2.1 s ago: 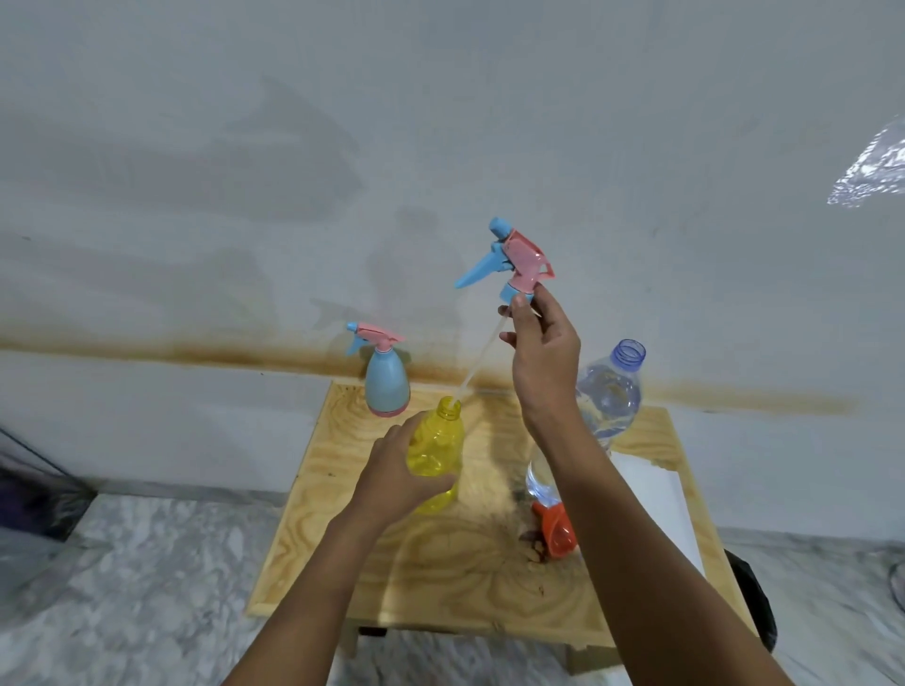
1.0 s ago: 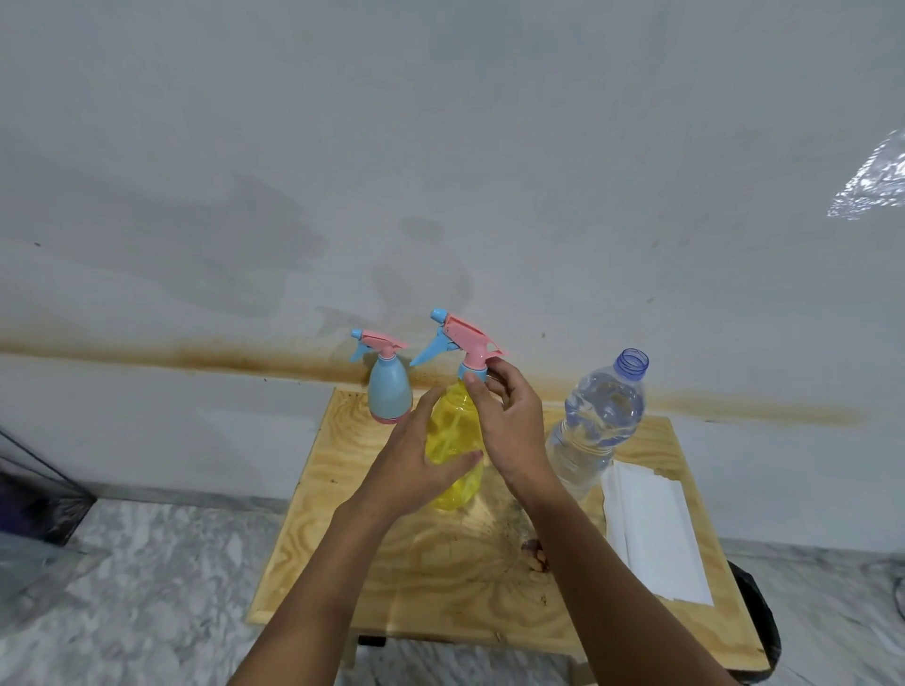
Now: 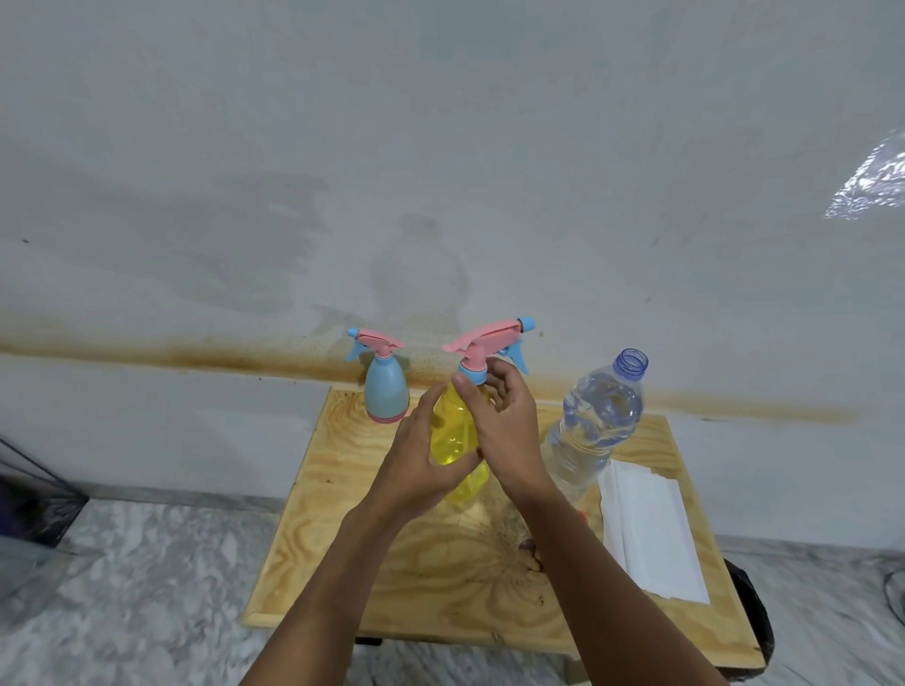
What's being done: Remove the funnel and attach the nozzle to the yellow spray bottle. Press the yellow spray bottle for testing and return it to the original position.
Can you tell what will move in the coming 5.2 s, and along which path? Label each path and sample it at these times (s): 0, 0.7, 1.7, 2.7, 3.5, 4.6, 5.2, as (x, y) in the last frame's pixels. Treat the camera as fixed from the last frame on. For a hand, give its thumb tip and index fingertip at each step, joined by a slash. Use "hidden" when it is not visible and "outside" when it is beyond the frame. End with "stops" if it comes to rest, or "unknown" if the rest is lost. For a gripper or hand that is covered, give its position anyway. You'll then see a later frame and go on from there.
pink and blue spray nozzle: (488, 341) (479, 350) (461, 337) (487, 356) (457, 451) (438, 450) (469, 418)
yellow spray bottle: (457, 440) (456, 442) (462, 443) (468, 460) (529, 554) (511, 546) (495, 524)
left hand: (487, 447)/(446, 378) (488, 448)/(450, 379) (487, 449)/(451, 382) (492, 473)/(468, 404) (423, 533)/(386, 520) (425, 529)/(385, 514) (486, 556)/(464, 483)
right hand: (459, 375)/(467, 358) (453, 378)/(464, 360) (466, 372)/(461, 360) (456, 370)/(465, 344) (447, 465)/(444, 477) (438, 463)/(418, 454) (463, 444)/(446, 421)

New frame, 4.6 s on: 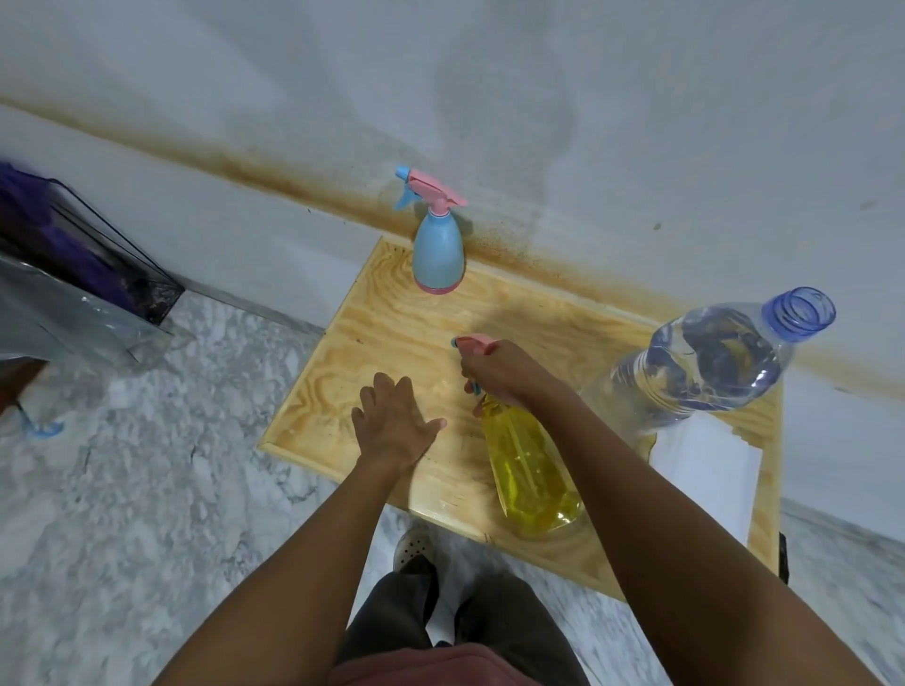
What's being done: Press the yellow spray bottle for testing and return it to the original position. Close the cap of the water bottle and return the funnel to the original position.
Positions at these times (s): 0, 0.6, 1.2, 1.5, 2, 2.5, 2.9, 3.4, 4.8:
pink and blue spray nozzle: (474, 347) (516, 324) (518, 244) (517, 219) (515, 221) (514, 222) (515, 211) stops
yellow spray bottle: (529, 470) (515, 449) (489, 324) (501, 287) (498, 277) (497, 276) (506, 277) stops
clear plastic water bottle: (700, 368) (700, 368) (700, 368) (700, 368) (700, 368) (700, 368) (700, 368) (686, 372) (690, 383)
blue bottle cap: hidden hidden hidden hidden hidden hidden hidden (622, 511) (834, 316)
left hand: (446, 417)/(408, 390) (493, 479)/(495, 390) (509, 355)/(485, 292) (510, 312)/(490, 267) (512, 297)/(503, 259) (523, 289)/(499, 259) (542, 316)/(546, 301) (750, 403)/(713, 292) (757, 393)/(715, 302)
right hand: (471, 360)/(453, 343) (500, 352)/(487, 319) (497, 288)/(516, 273) (508, 250)/(521, 236) (506, 251)/(524, 238) (519, 261)/(534, 244) (564, 373)/(559, 357) (639, 509)/(656, 489) (831, 336)/(848, 298)

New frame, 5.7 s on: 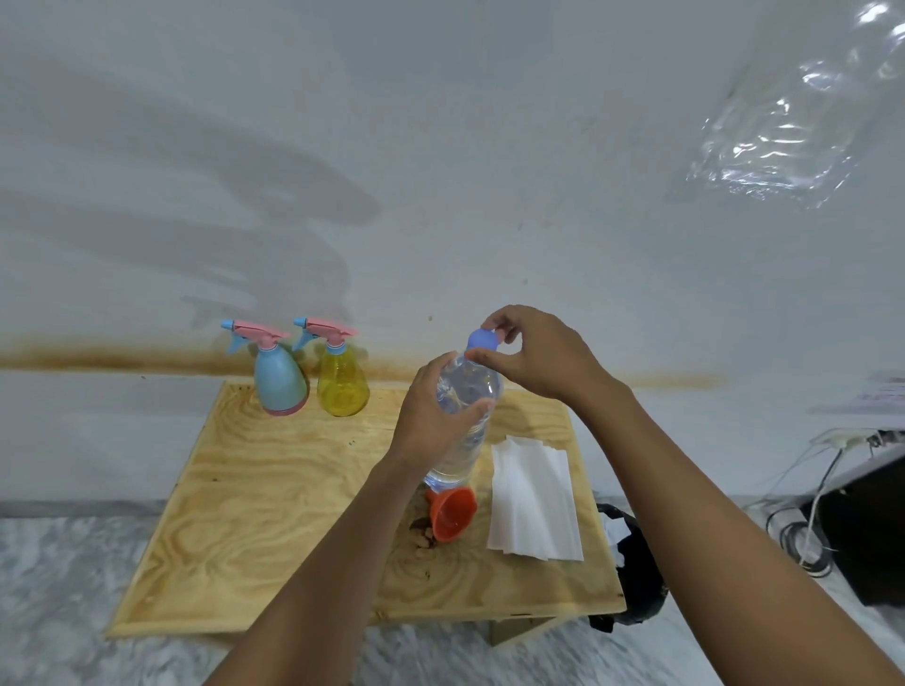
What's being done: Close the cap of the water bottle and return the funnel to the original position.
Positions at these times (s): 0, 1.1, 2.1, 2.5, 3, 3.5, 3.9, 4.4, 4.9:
clear plastic water bottle: (464, 406) (464, 405) (463, 407) (464, 410) (465, 410) (463, 408) (472, 401) (471, 353) (475, 335)
blue bottle cap: (482, 341) (482, 344) (477, 342) (474, 343) (474, 344) (473, 345) (494, 338) (489, 295) (491, 281)
red plastic funnel: (451, 512) (451, 512) (451, 512) (453, 509) (448, 514) (424, 502) (390, 450) (392, 393) (391, 403)
left hand: (489, 398)/(456, 352) (488, 398)/(455, 354) (448, 462)/(424, 438) (453, 503)/(442, 490) (434, 499)/(441, 488) (404, 492)/(407, 490) (377, 455)/(377, 453) (387, 425)/(387, 417) (390, 432)/(389, 436)
right hand: (469, 351)/(483, 330) (463, 353)/(480, 340) (465, 435)/(495, 390) (452, 427)/(474, 386) (452, 429)/(472, 389) (442, 426)/(467, 381) (450, 411)/(482, 376) (447, 360)/(483, 336) (453, 340)/(490, 316)

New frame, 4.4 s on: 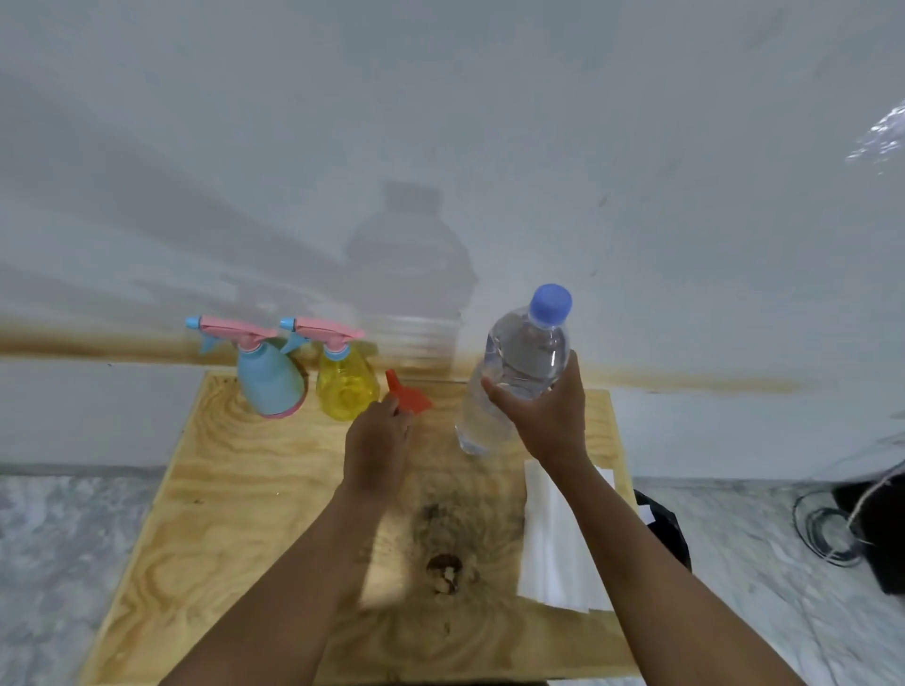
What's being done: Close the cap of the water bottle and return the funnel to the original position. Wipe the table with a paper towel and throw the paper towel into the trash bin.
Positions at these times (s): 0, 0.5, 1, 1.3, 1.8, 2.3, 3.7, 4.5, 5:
clear plastic water bottle: (515, 372) (520, 344) (503, 333) (502, 334) (496, 339) stops
blue bottle cap: (550, 303) (551, 278) (531, 263) stops
white paper towel: (566, 545) (566, 545) (566, 545) (566, 545) (566, 545) (566, 545) (607, 504) (632, 474) (590, 481)
left hand: (402, 440)/(401, 431) (405, 440)/(403, 446) (425, 409)/(411, 386) (420, 410)/(403, 386) (470, 495)/(446, 460) (504, 544)/(486, 496) (507, 550)/(483, 497) (505, 549)/(485, 495) (477, 551)/(457, 504)
right hand: (483, 383)/(531, 348) (490, 351)/(540, 317) (472, 341)/(521, 312) (469, 342)/(522, 310) (548, 435)/(549, 428) (537, 530)/(559, 521) (624, 492)/(612, 506) (659, 464)/(681, 467) (597, 472)/(588, 455)

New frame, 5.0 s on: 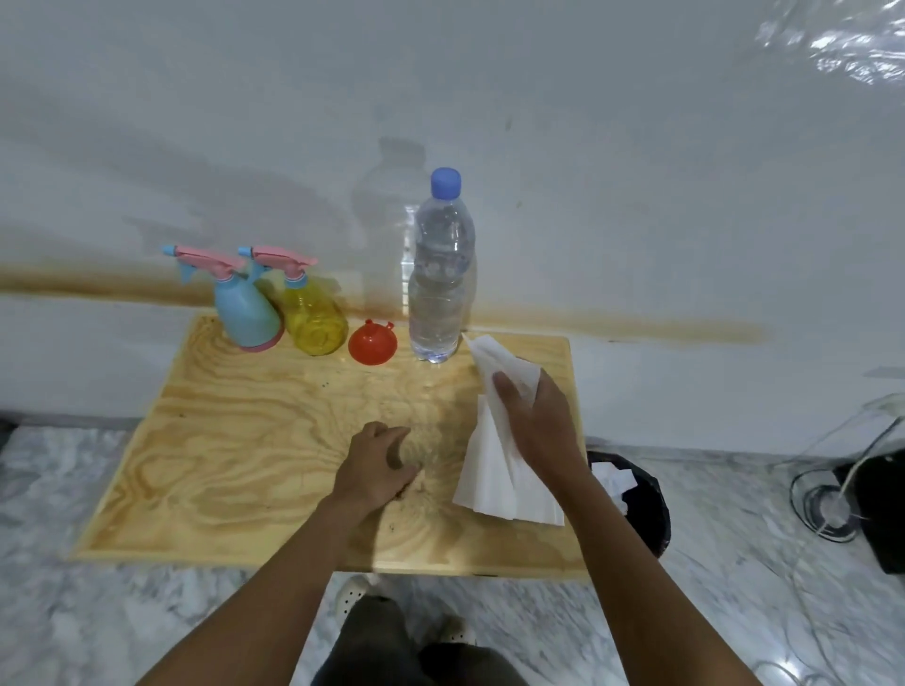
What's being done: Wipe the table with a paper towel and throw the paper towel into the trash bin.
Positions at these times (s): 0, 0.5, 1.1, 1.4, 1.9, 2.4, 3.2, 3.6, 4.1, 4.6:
white paper towel: (506, 388) (352, 398) (294, 385) (261, 383) (246, 387) (250, 407) (240, 375) (236, 413) (225, 377) (257, 389)
left hand: (419, 464)/(407, 427) (280, 476)/(228, 437) (238, 470)/(175, 426) stops
right hand: (504, 372)/(502, 361) (368, 391)/(362, 398) (305, 410)/(286, 376) (265, 395)/(252, 380) (261, 412)/(254, 387) (253, 428)/(241, 400) (216, 411)/(231, 398) (257, 452)/(230, 442) (234, 408)/(214, 388) (270, 413)/(247, 404)

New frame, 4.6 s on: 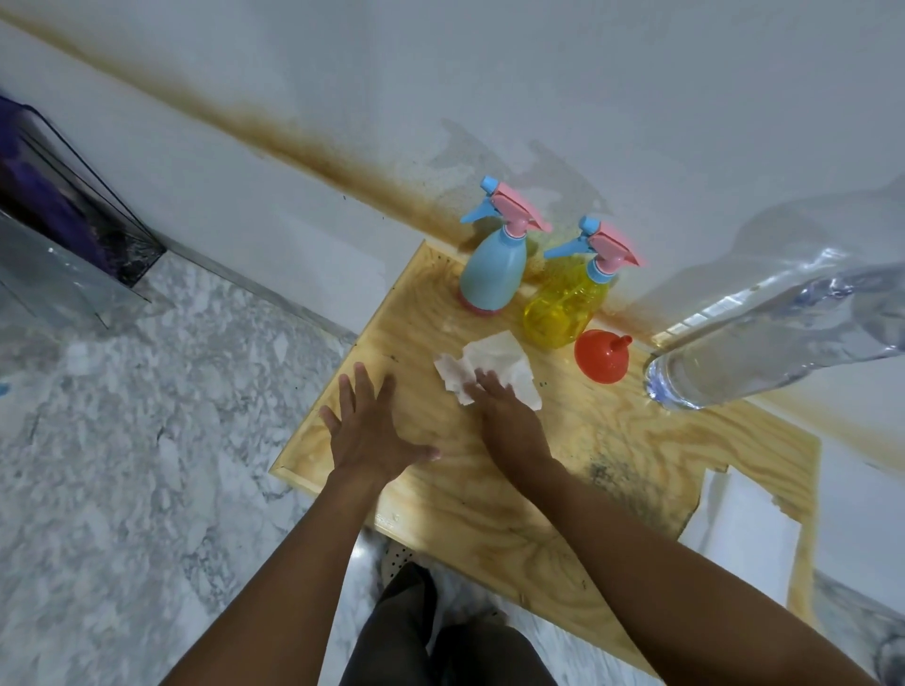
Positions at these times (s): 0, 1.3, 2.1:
white paper towel: (491, 371) (892, 667) (835, 633)
left hand: (443, 450)/(384, 369) (824, 648)/(807, 575) (817, 642)/(802, 562)
right hand: (490, 399)/(462, 375) outside (866, 656)/(851, 630)

